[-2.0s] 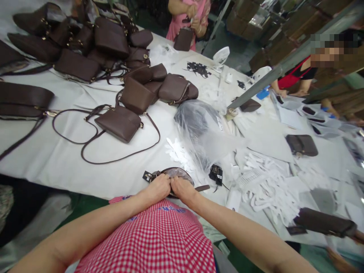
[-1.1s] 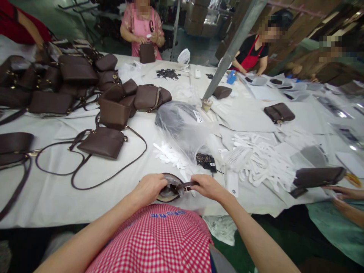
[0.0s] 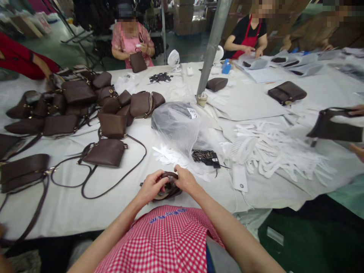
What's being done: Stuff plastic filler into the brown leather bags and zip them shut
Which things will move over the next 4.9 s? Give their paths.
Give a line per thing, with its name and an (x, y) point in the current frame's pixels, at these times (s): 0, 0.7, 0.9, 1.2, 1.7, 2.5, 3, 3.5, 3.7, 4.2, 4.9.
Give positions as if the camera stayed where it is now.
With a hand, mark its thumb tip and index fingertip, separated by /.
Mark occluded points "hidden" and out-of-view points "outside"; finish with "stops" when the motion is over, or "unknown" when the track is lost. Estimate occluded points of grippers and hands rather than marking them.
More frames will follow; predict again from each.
brown leather bag: (167, 187) (160, 189) (161, 188) (161, 187) (160, 188) (155, 184) (156, 186) (162, 188) (163, 187) (162, 185) (167, 182)
left hand: (167, 179)/(168, 180) (172, 194)/(174, 192) (173, 190)/(173, 191) (175, 185)/(175, 186) (172, 190)/(173, 191) (171, 187)/(170, 187) (161, 174)/(162, 176) (158, 174)/(159, 177) (168, 178)/(168, 180) (162, 179)/(163, 179) (153, 186)/(153, 180)
right hand: (174, 179)/(174, 172) (180, 179)/(181, 181) (182, 194)/(180, 184) (178, 194)/(179, 188) (175, 196)/(176, 191) (169, 197)/(170, 178) (168, 184)/(171, 182) (175, 182)/(176, 183) (176, 185)/(174, 179) (173, 183)/(173, 183) (180, 176)/(181, 175)

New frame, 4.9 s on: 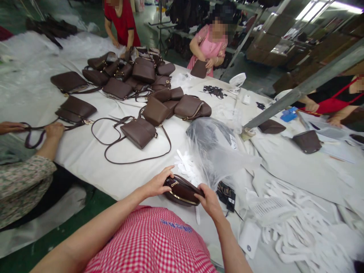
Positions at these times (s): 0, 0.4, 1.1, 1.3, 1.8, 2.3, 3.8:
brown leather bag: (183, 191) (184, 191) (184, 196) (187, 196) (196, 196) (197, 196) (189, 201)
left hand: (170, 187)/(173, 181) (165, 186)/(168, 182) (172, 198)/(181, 192) (178, 202)/(183, 197) (182, 204)/(188, 199) (184, 206)/(189, 199) (174, 203)/(180, 189)
right hand: (197, 193)/(198, 193) (201, 191)/(199, 188) (202, 193)/(197, 191) (203, 192)/(198, 188) (190, 207)/(191, 202) (190, 203)/(188, 208) (170, 194)/(168, 201)

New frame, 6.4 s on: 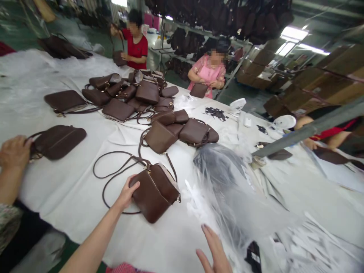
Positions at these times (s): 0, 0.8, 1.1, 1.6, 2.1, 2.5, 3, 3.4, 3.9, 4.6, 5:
brown leather bag: (154, 192) (188, 243) (188, 243) (188, 243) (188, 243) (188, 243) (188, 243) (188, 243) (189, 250) stops
black hang tag with string: hidden hidden (258, 258) outside outside outside outside hidden hidden hidden hidden
left hand: (141, 181)/(138, 176) (154, 234)/(151, 228) unknown
right hand: (196, 242)/(199, 220) (271, 263)/(260, 253) (263, 259)/(259, 255) (295, 268)/outside outside outside outside (206, 225)/(201, 214) (174, 220)/(170, 225) (172, 220)/(168, 215) (170, 225)/(167, 215)

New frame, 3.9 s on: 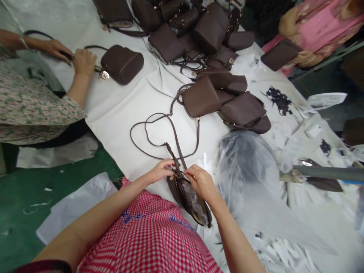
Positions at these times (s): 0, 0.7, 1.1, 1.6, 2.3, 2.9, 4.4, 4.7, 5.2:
left hand: (172, 175)/(179, 166) (176, 179)/(184, 164) (177, 177)/(184, 166) (177, 177)/(182, 172) (176, 178)/(187, 164) (170, 174)/(179, 168) (169, 173)/(169, 173) (162, 166)/(163, 166) (168, 170)/(172, 168)
right hand: (188, 174)/(183, 176) (185, 173)/(182, 168) (181, 176)/(181, 168) (181, 175)/(182, 167) (184, 176)/(180, 167) (183, 175)/(183, 172) (176, 172)/(177, 173) (181, 178)/(175, 175) (188, 188)/(183, 187)

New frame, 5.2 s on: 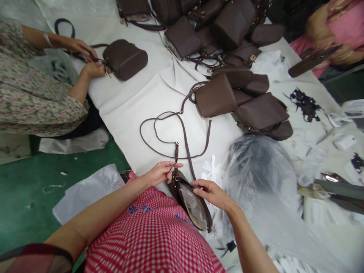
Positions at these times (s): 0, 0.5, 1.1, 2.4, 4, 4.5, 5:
brown leather bag: (192, 202) (186, 198) (180, 195) (191, 210) outside (193, 208) (204, 253)
black hang tag with string: hidden hidden hidden (166, 178) (176, 253) (169, 178) (181, 230)
left hand: (175, 169)/(179, 167) (170, 166)/(175, 164) (164, 164)/(167, 165) unknown
right hand: (194, 189)/(189, 188) (182, 165)/(178, 167) (171, 165)/(167, 168) (183, 194)/(180, 183) unknown

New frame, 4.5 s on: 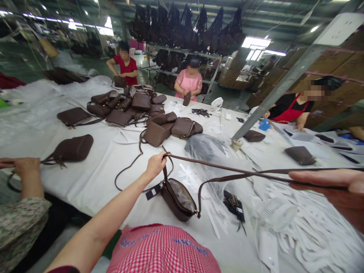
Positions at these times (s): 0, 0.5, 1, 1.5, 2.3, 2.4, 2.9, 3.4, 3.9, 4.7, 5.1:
brown leather bag: (179, 199) (181, 200) (179, 199) (171, 196) (174, 196) (175, 196) (175, 196) (174, 196) (172, 196) (178, 195) (183, 189)
black hang tag with string: (153, 193) (157, 191) (154, 193) (147, 192) (154, 194) (154, 193) (151, 191) (152, 193) (149, 193) (155, 193) (167, 193)
left hand: (165, 160)/(168, 157) (171, 157)/(168, 156) (180, 169)/(181, 170) (175, 169)/(179, 164) (182, 166)/(179, 170) (181, 166)/(177, 170) (179, 169)/(177, 173) (173, 163)/(169, 168) (155, 151)/(152, 156) (180, 194)/(183, 189) (186, 193)/(187, 193)

